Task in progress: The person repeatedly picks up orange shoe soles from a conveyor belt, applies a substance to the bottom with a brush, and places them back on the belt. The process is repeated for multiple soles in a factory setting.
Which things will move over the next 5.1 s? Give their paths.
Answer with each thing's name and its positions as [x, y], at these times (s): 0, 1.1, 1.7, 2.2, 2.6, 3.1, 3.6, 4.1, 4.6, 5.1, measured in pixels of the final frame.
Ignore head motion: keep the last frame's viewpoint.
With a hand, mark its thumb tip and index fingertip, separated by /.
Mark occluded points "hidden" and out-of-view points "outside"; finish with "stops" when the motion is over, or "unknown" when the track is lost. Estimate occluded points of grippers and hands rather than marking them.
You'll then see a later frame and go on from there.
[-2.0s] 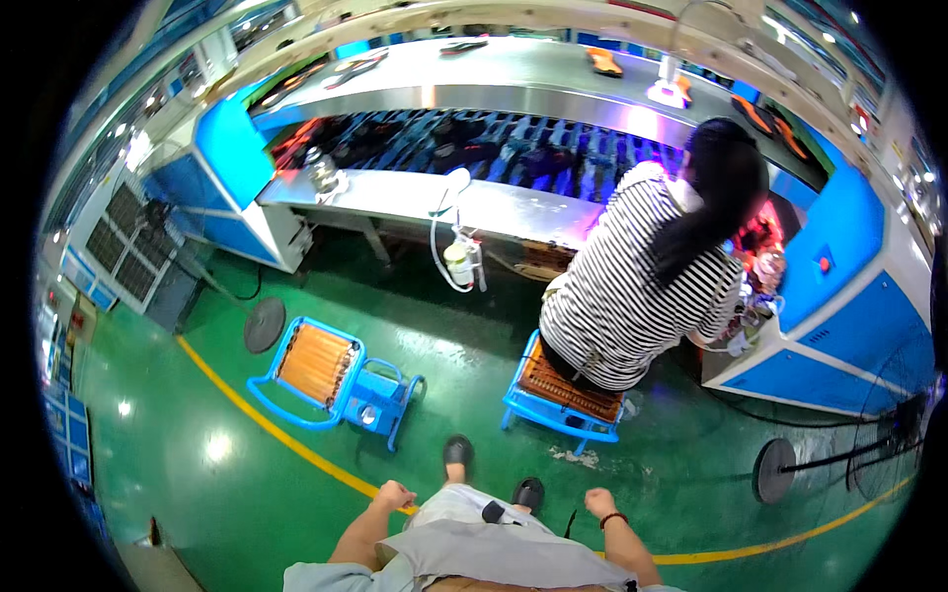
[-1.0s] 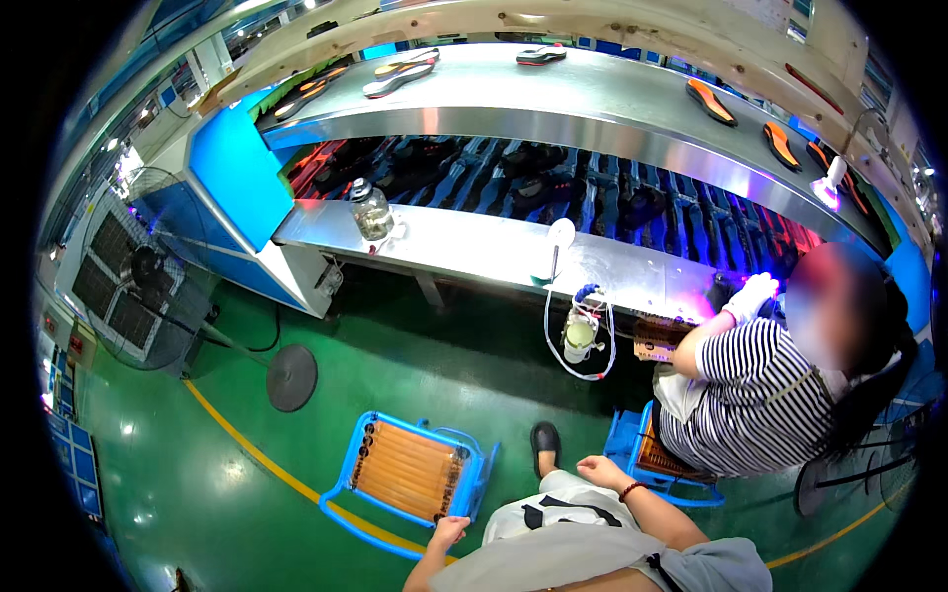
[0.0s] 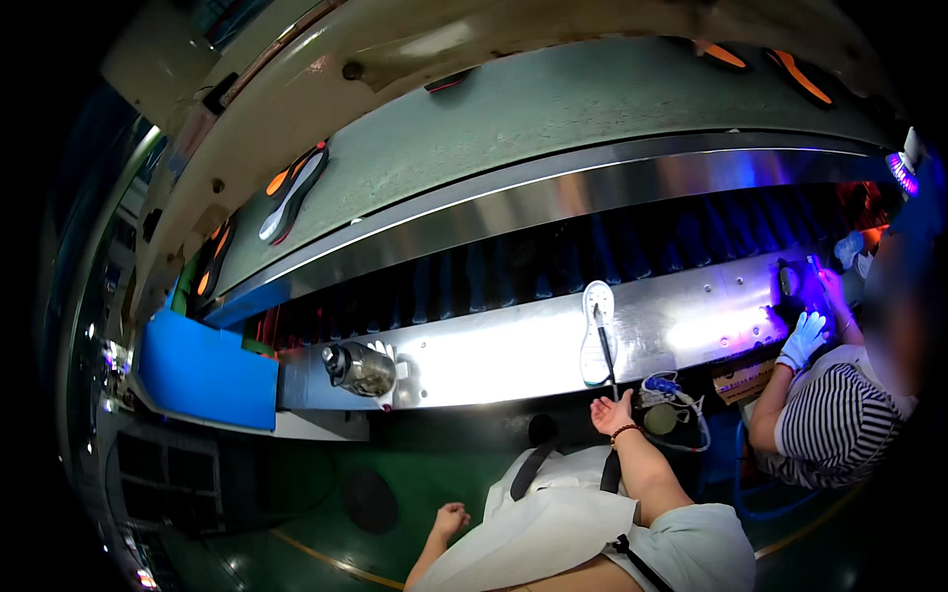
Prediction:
orange shoe sole with black rim: [721, 55] hidden hidden [468, 175] [430, 220] [419, 348] [481, 346] [522, 350] [488, 339] [512, 353]
black-handled glue brush with hose: [604, 343] [606, 325] [616, 326] [616, 336] [606, 347] [607, 350] [516, 344] [521, 298] [538, 401] [517, 377]
left hand: [462, 506]/[463, 502] [696, 85]/[675, 75] [718, 85]/[706, 79] [446, 231]/[429, 220] [408, 258]/[426, 245] [407, 376]/[427, 342] [427, 325]/[475, 301] [472, 324]/[528, 305] [438, 319]/[487, 299] [456, 321]/[501, 300]
right hand: [628, 384]/[600, 395] [593, 318]/[595, 313] [606, 322]/[605, 317] [611, 331]/[609, 327] [611, 341]/[609, 334] [607, 348]/[612, 334] [531, 344]/[526, 327] [532, 296]/[529, 286] [538, 404]/[530, 395] [516, 388]/[505, 378]

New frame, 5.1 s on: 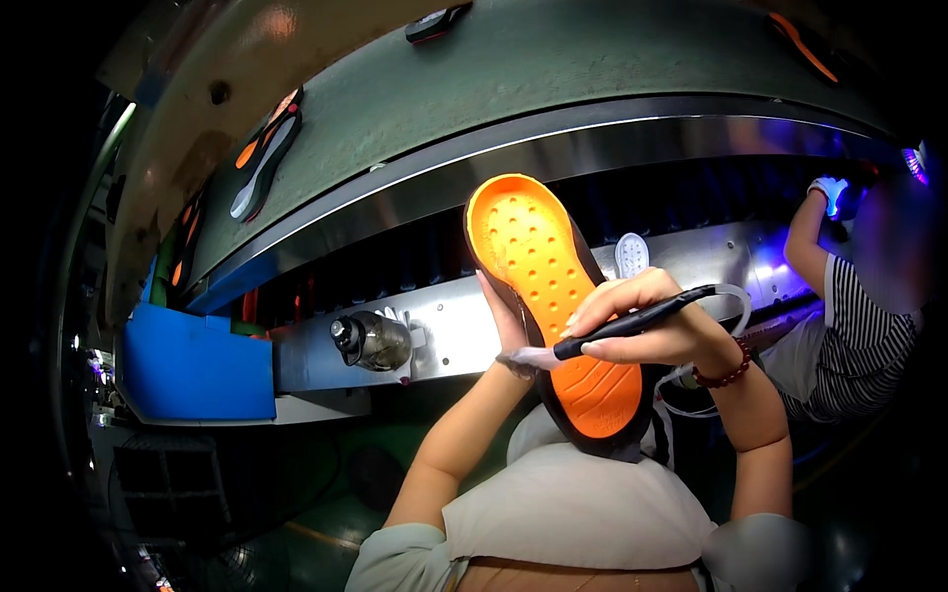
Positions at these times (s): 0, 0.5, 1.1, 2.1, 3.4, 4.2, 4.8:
orange shoe sole with black rim: [557, 308] [535, 286] [500, 252] [556, 183] [638, 256] [602, 256] [589, 260]
black-handled glue brush with hose: [607, 332] [622, 288] [655, 317] [632, 335] [664, 308] [710, 250] [642, 228]
left hand: [478, 271]/[534, 242] [442, 280]/[499, 228] [402, 267]/[452, 202] [501, 257]/[539, 223] [571, 230]/[608, 241] [512, 243]/[547, 249] [523, 222]/[593, 222]
right hand: [596, 349]/[581, 337] [612, 310]/[601, 298] [645, 337]/[637, 321] [632, 347]/[626, 327] [666, 331]/[647, 314] [709, 268]/[688, 255] [642, 231]/[635, 220]

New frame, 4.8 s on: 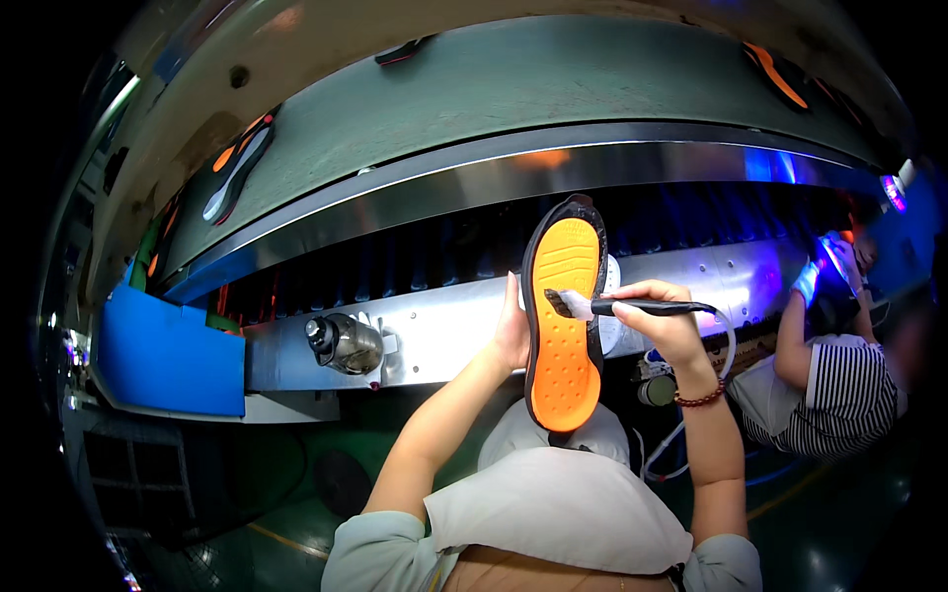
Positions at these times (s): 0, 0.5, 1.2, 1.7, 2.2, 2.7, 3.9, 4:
orange shoe sole with black rim: [564, 315] [580, 323] [567, 325] [571, 325] [584, 323] [567, 297] [551, 291] [554, 295]
black-handled glue brush with hose: [619, 306] [594, 297] [598, 342] [623, 293] [630, 296] [632, 352] [625, 362] [625, 366]
left hand: [504, 271]/[574, 276] [519, 286]/[575, 288] [496, 289]/[567, 279] [504, 287]/[570, 272] [503, 291]/[574, 272] [487, 271]/[557, 252] [499, 283]/[544, 263] [508, 290]/[547, 270]
right hand: [618, 310]/[613, 296] [585, 298]/[586, 290] [584, 335]/[578, 318] [612, 298]/[603, 285] [616, 304]/[611, 290] [623, 360]/[617, 342] [627, 372]/[626, 355] [627, 374]/[625, 357]

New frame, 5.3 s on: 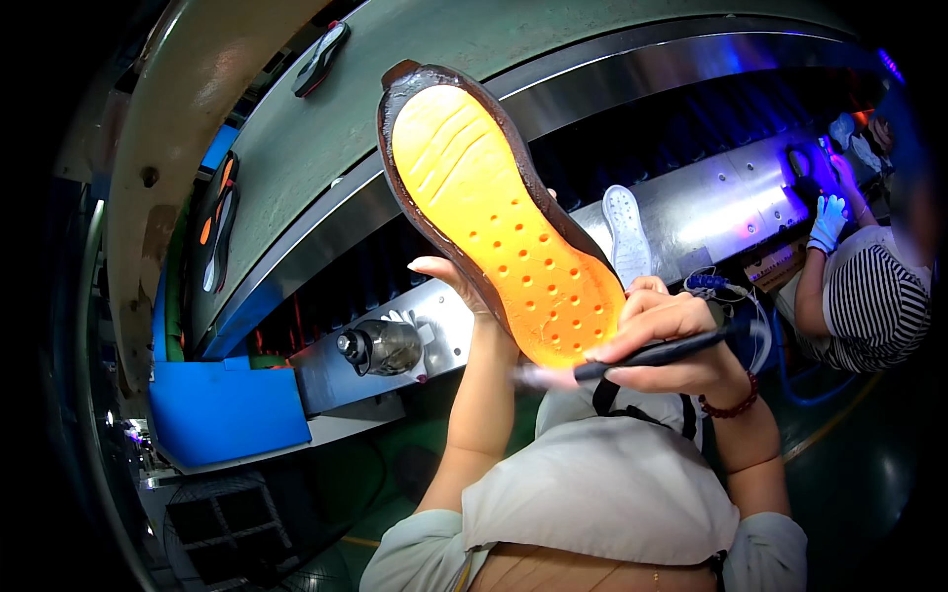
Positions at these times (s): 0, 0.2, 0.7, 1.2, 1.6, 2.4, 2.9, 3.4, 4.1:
orange shoe sole with black rim: [496, 219] [497, 218] [508, 210] [589, 206] [620, 275] [593, 298] [577, 300] [567, 298] [568, 271]
black-handled glue brush with hose: [625, 361] [624, 322] [643, 315] [623, 361] [670, 352] [678, 310] [707, 291] [711, 275] [634, 249]
left hand: [407, 264]/[477, 176] [404, 258]/[470, 174] [410, 247]/[491, 174] [495, 288]/[577, 242] [540, 290]/[600, 255] [519, 292]/[572, 275] [481, 307]/[534, 294] [457, 294]/[506, 282] [475, 289]/[537, 277]
right hand: [617, 373]/[603, 350] [616, 343]/[607, 320] [651, 324]/[638, 306] [627, 382]/[612, 359] [669, 378]/[649, 369] [680, 332]/[658, 323] [705, 314]/[690, 301] [714, 291]/[697, 282] [637, 256]/[624, 248]

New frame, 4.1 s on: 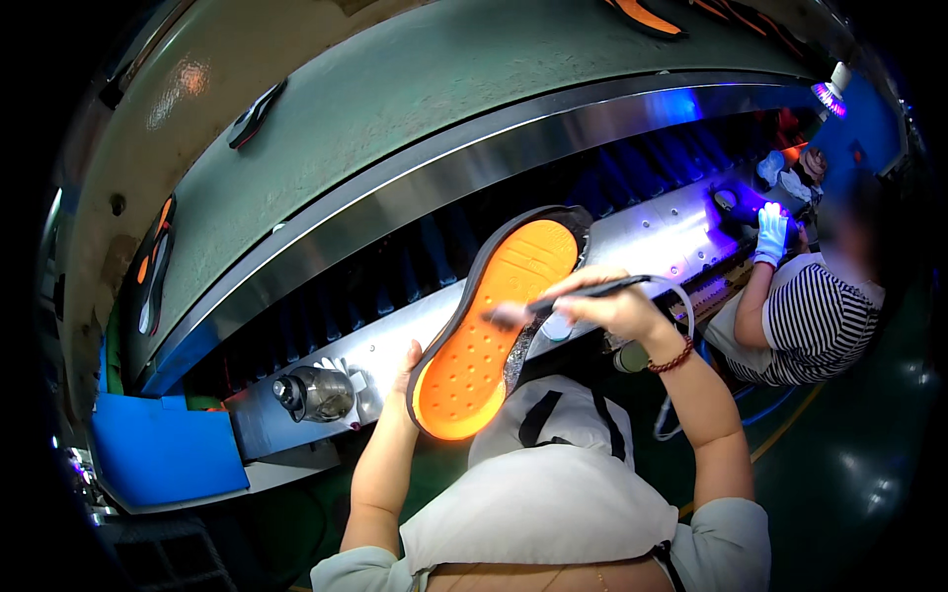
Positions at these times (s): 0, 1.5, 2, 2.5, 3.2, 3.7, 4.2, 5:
orange shoe sole with black rim: [496, 323] [288, 141] stops
black-handled glue brush with hose: [560, 300] [569, 349] [538, 342] [532, 341] [539, 341] [595, 321] [619, 317] [626, 322]
left hand: [405, 340]/[466, 328] [255, 205]/[234, 203] [256, 197]/[238, 190] [238, 208]/[225, 204] [236, 233]/[214, 230] [318, 194]/[301, 205] [529, 63]/[507, 49] [640, 60]/[619, 50]
right hand: [562, 307]/[550, 300] [579, 351]/[572, 340] [545, 344]/[538, 335] [538, 342]/[533, 333] [540, 343]/[535, 335] [592, 320]/[587, 314] [619, 318]/[612, 312] [629, 323]/[621, 317]

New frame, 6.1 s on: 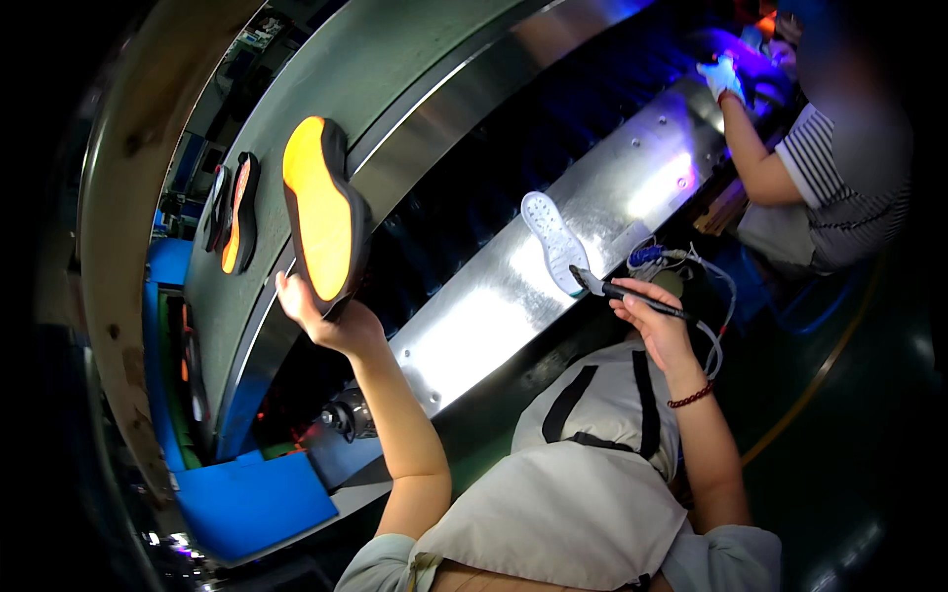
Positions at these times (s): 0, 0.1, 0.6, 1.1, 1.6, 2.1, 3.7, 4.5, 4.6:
orange shoe sole with black rim: [323, 215] [332, 215] [437, 339] [526, 306] [539, 293] [503, 285] [432, 256] [405, 199] [405, 196]
black-handled glue brush with hose: [624, 293] [630, 294] [639, 262] [565, 250] [524, 236] [511, 219] [621, 271] [568, 285] [564, 302]
left hand: [295, 296]/[303, 264] [334, 279]/[344, 251] [434, 365]/[454, 308] [442, 296]/[496, 241] [457, 293]/[503, 242] [413, 287]/[457, 231] [326, 279]/[368, 212] [401, 304]/[430, 251] [400, 301]/[425, 251]
right hand: [627, 297]/[620, 284] [632, 303]/[627, 284] [648, 267]/[638, 247] [571, 253]/[559, 240] [512, 250]/[506, 242] [514, 226]/[501, 223] [621, 294]/[603, 283] [570, 298]/[556, 283] [568, 308]/[554, 293]

